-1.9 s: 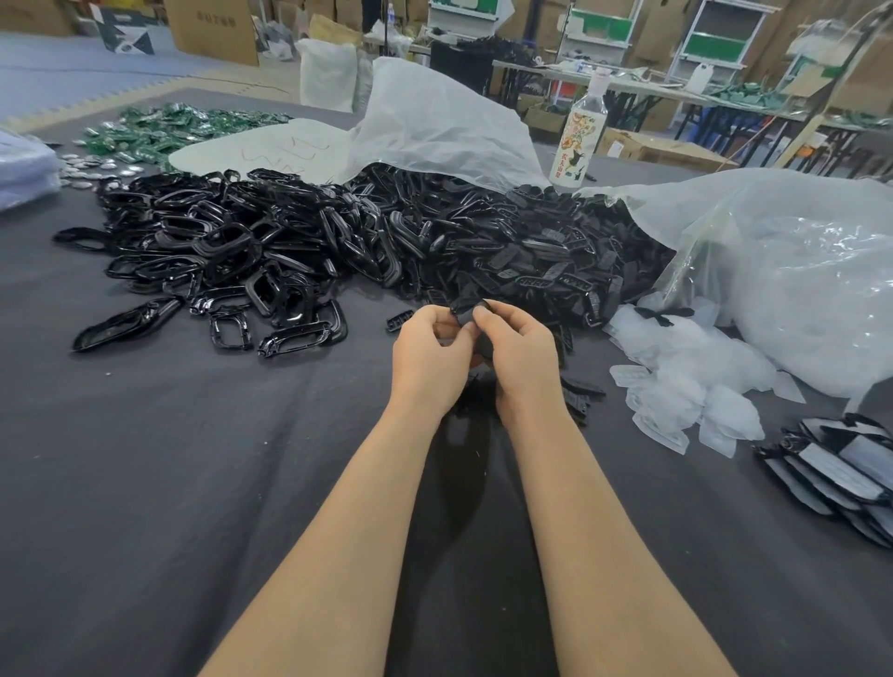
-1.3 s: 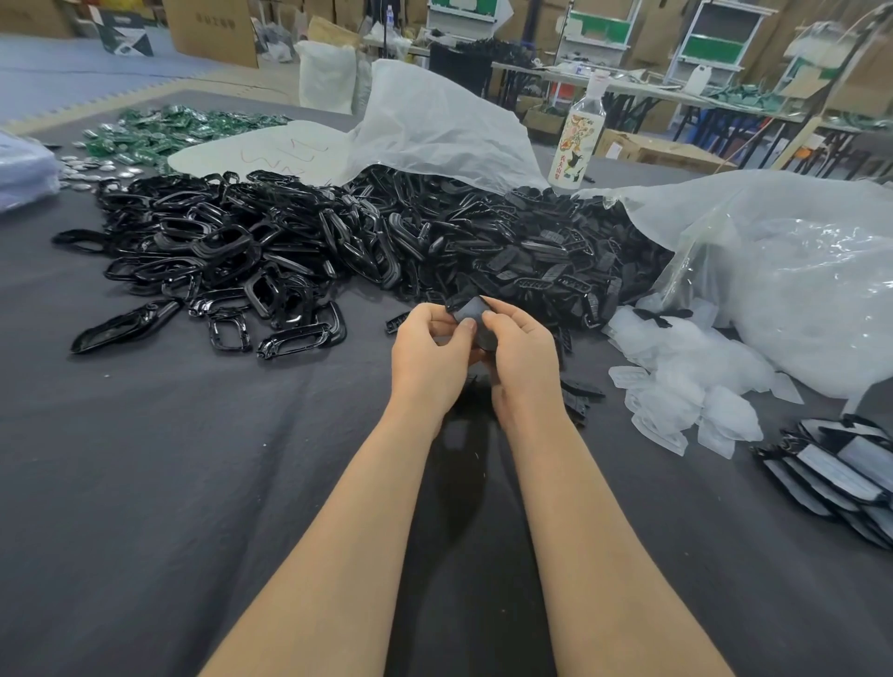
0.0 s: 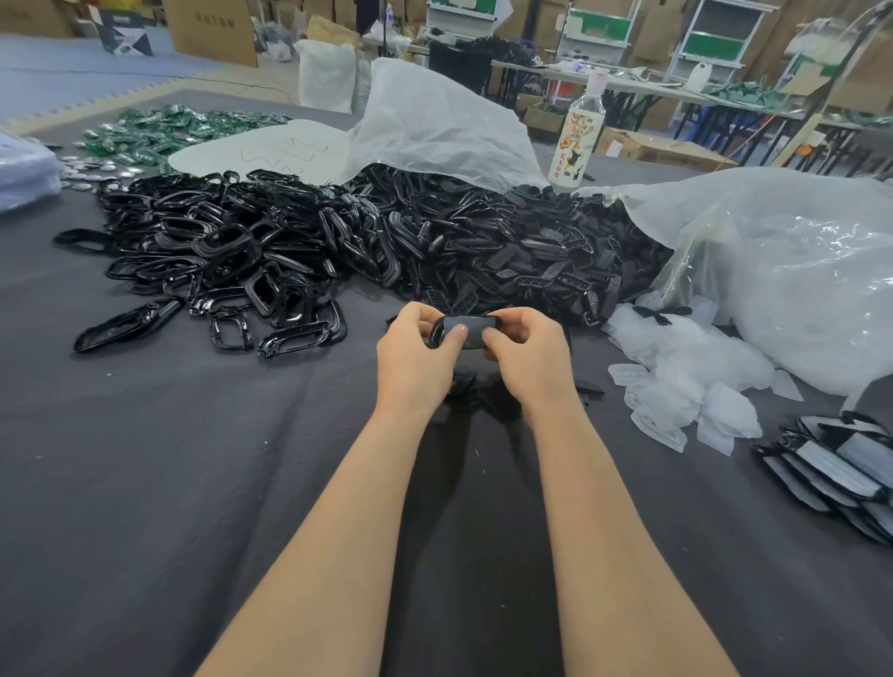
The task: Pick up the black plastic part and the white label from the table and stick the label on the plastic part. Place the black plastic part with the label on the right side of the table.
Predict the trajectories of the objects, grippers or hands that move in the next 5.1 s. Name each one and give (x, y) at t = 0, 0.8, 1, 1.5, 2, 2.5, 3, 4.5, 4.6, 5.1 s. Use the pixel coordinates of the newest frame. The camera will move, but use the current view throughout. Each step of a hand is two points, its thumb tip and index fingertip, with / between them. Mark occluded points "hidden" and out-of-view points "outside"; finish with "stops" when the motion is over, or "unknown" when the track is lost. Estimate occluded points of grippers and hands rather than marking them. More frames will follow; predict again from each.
black plastic part with label: (466, 332) (467, 331) (483, 327) (807, 381) outside (862, 470) hidden hidden hidden hidden
glossy black plastic frame: (296, 339) (296, 339) (296, 339) hidden hidden hidden hidden (420, 316) (422, 316) (437, 317)
small black plastic insert: hidden hidden hidden hidden hidden hidden hidden (457, 350) (478, 329) (476, 309)
left hand: (456, 323)/(446, 320) (445, 324)/(449, 314) (459, 315)/(454, 307) (759, 370)/(748, 347) (846, 412)/(820, 384) (569, 317)/(573, 304) (247, 313)/(250, 289) (404, 315)/(406, 305) (403, 315)/(406, 306) (415, 314)/(419, 302)
right hand: (485, 329)/(485, 317) (489, 327)/(487, 319) (503, 326)/(501, 318) (813, 387)/(816, 376) outside (602, 329)/(594, 327) (308, 340)/(301, 322) (471, 342)/(469, 344) (496, 325)/(483, 333) (488, 322)/(486, 316)

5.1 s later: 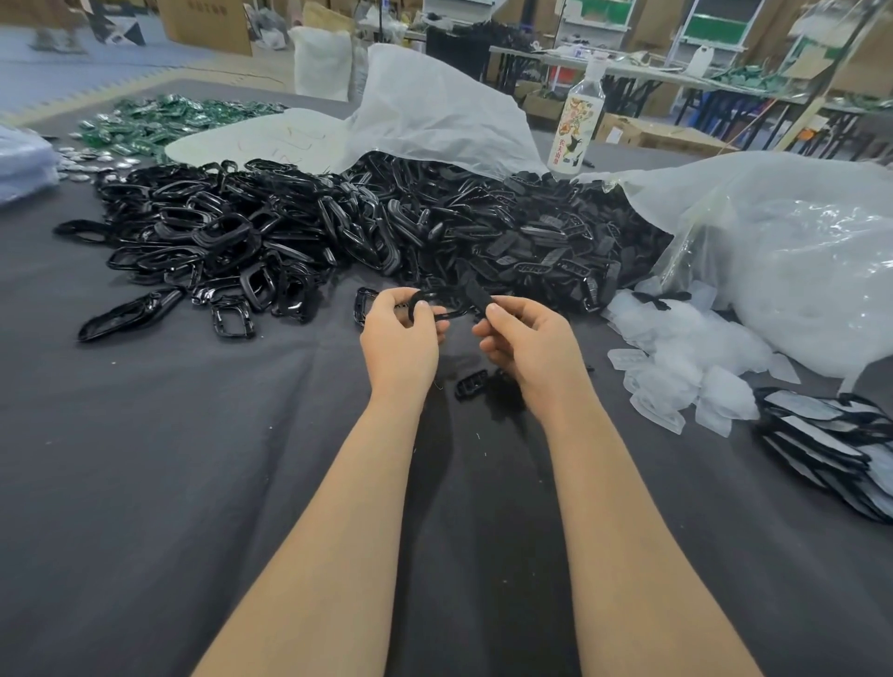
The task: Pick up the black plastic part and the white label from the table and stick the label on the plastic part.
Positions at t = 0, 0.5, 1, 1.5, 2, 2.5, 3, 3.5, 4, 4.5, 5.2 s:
glossy black plastic frame: (437, 303) (471, 298) (476, 307) (479, 315) (479, 318) (482, 316) (484, 313) (482, 319) (481, 325) (472, 314) (473, 315)
small black plastic insert: (476, 295) (479, 296) (482, 306) (482, 315) (482, 318) (483, 316) (485, 313) (484, 319) (482, 325) (475, 314) (476, 315)
left hand: (415, 300)/(419, 288) (473, 305)/(471, 292) (463, 315)/(471, 303) (473, 316)/(483, 323) (472, 310)/(468, 306) (476, 322)/(474, 311) (473, 317)/(479, 319) (469, 321)/(472, 318) (466, 320)/(470, 326) (455, 311)/(457, 304) (459, 310)/(454, 299)
right hand: (488, 307)/(486, 301) (487, 295)/(479, 305) (511, 293)/(509, 282) (503, 299)/(488, 295) (502, 306)/(494, 303) (497, 311)/(497, 305) (498, 306)/(501, 296) (495, 315)/(500, 306) (494, 318)/(497, 314) (597, 351)/(607, 341) (599, 338)/(592, 319)

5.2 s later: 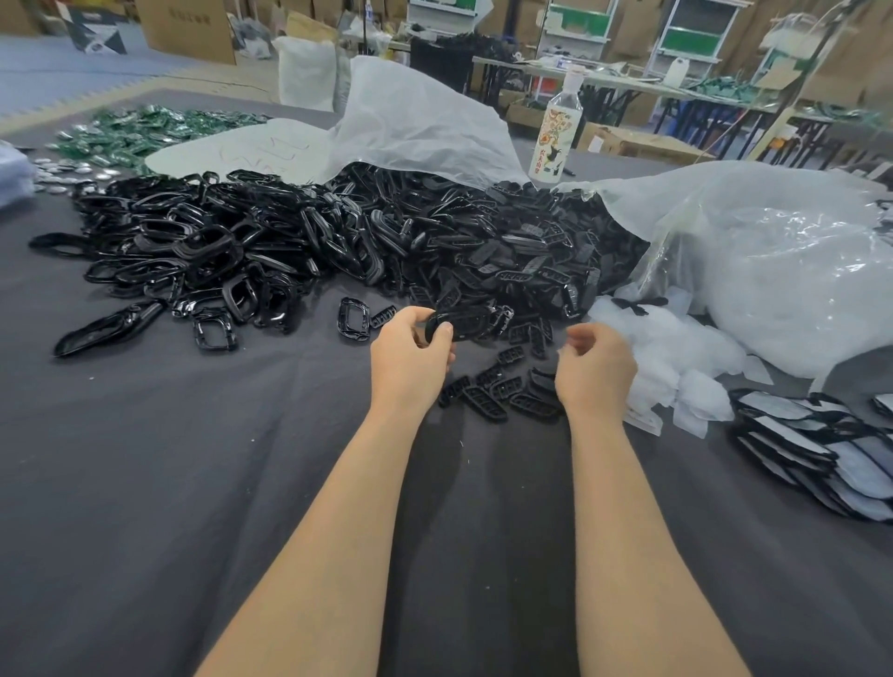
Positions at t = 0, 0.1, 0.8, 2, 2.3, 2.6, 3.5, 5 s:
glossy black plastic frame: (456, 324) (457, 323) (459, 309) (466, 321) (472, 320) (471, 317) (474, 315) (456, 315)
translucent white label: (569, 345) (546, 341) (484, 323) (472, 321) (474, 321) (473, 317) (475, 317) (460, 313)
left hand: (442, 319)/(437, 308) (442, 318)/(437, 308) (447, 316)/(455, 319) (449, 317)/(446, 308) (460, 321)/(462, 316) (466, 319)/(466, 316) (460, 319)/(464, 315) (443, 315)/(441, 311)
right hand: (580, 344)/(573, 326) (554, 326)/(547, 310) (502, 316)/(500, 299) (494, 313)/(487, 305) (494, 305)/(487, 303) (495, 303)/(488, 297) (496, 304)/(504, 297) (488, 320)/(481, 313)

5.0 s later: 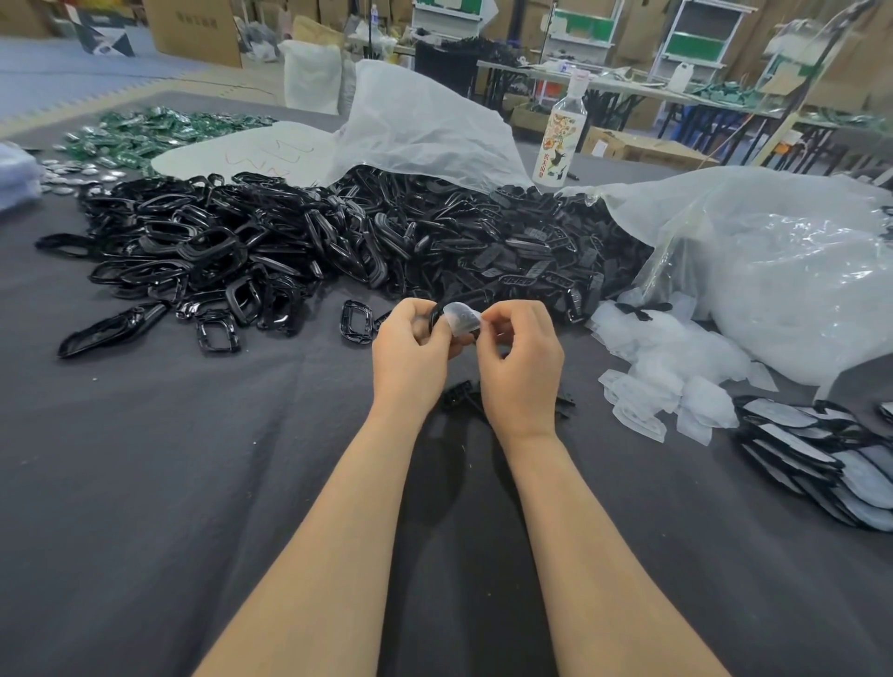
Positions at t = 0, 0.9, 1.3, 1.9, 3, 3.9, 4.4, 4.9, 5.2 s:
glossy black plastic frame: (458, 320) (471, 326) (472, 329) (471, 331) (475, 333) (480, 332) (487, 335) (470, 323) (471, 326)
translucent white label: (462, 318) (478, 324) (480, 331) (472, 332) (476, 333) (482, 332) (488, 337) (472, 323) (474, 326)
left hand: (444, 319)/(443, 316) (453, 325)/(460, 326) (457, 329)/(466, 325) (454, 327)/(461, 321) (463, 329)/(469, 327) (464, 328)/(472, 326) (472, 331)/(480, 331) (450, 320)/(457, 318) (456, 319)/(459, 310)
right hand: (490, 325)/(483, 318) (496, 319)/(501, 312) (494, 328)/(499, 312) (492, 325)/(491, 316) (484, 325)/(480, 322) (505, 327)/(484, 314) (478, 327)/(481, 318) (490, 320)/(481, 312) (490, 326)/(482, 322)

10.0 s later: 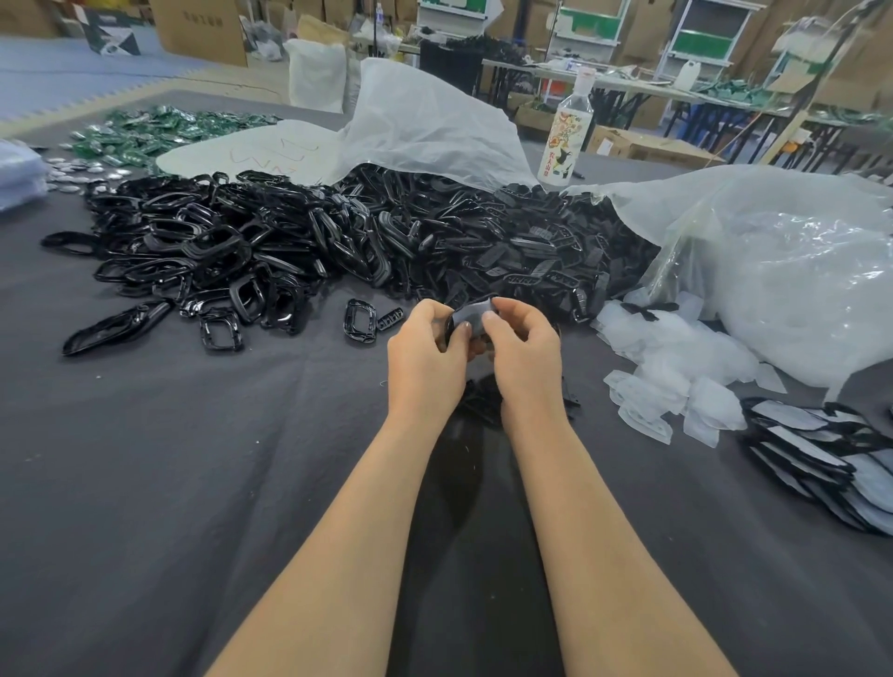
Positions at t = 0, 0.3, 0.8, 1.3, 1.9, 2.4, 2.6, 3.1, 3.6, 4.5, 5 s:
glossy black plastic frame: (470, 318) (466, 320) (458, 318) (478, 320) (481, 324) (481, 328) (479, 328) (480, 329) (479, 329) (475, 329) (485, 330)
translucent white label: (472, 315) (466, 316) (456, 314) (480, 319) (483, 324) (483, 328) (481, 328) (481, 329) (480, 329) (476, 329) (486, 330)
left hand: (463, 324)/(464, 327) (459, 317)/(457, 325) (451, 316)/(449, 317) (467, 322)/(470, 327) (467, 328)/(470, 324) (467, 332)/(476, 321) (472, 327)/(474, 320) (469, 329)/(474, 322) (471, 329)/(473, 323) (463, 333)/(471, 320) (464, 339)/(479, 325)
right hand: (487, 315)/(487, 301) (474, 319)/(484, 314) (476, 310)/(472, 305) (504, 307)/(501, 303) (501, 313)/(514, 310) (501, 318)/(505, 310) (496, 319)/(502, 311) (498, 316)/(493, 314) (505, 320)/(494, 313) (487, 334)/(485, 320) (486, 328)/(490, 318)

